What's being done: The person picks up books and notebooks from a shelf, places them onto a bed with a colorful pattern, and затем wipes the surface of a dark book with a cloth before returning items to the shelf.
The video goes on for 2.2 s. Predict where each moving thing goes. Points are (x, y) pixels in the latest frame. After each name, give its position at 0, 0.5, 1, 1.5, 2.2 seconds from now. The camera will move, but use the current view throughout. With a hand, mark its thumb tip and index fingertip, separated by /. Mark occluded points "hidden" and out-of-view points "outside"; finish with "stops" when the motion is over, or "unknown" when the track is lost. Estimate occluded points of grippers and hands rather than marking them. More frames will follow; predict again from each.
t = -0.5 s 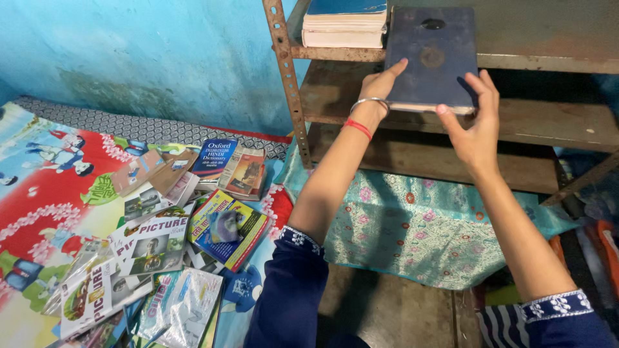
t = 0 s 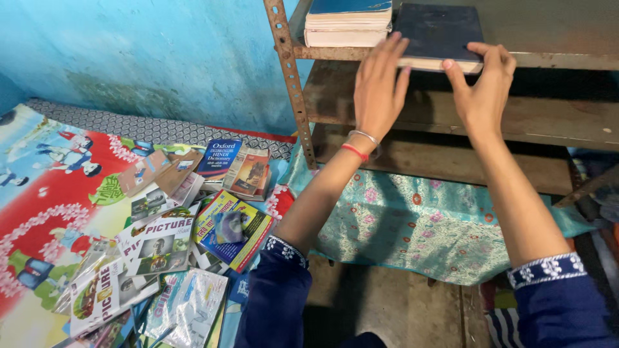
dark navy hardcover book: (440, 36) (430, 20) (431, 19) (431, 14) (440, 25)
left hand: (406, 70)/(399, 40) (390, 91)/(406, 50) (380, 82)/(402, 40) (377, 84)/(396, 43) (367, 125)/(357, 79)
right hand: (448, 67)/(472, 50) (442, 55)/(465, 38) (446, 53)/(465, 34) (444, 53)/(487, 22) (428, 94)/(471, 57)

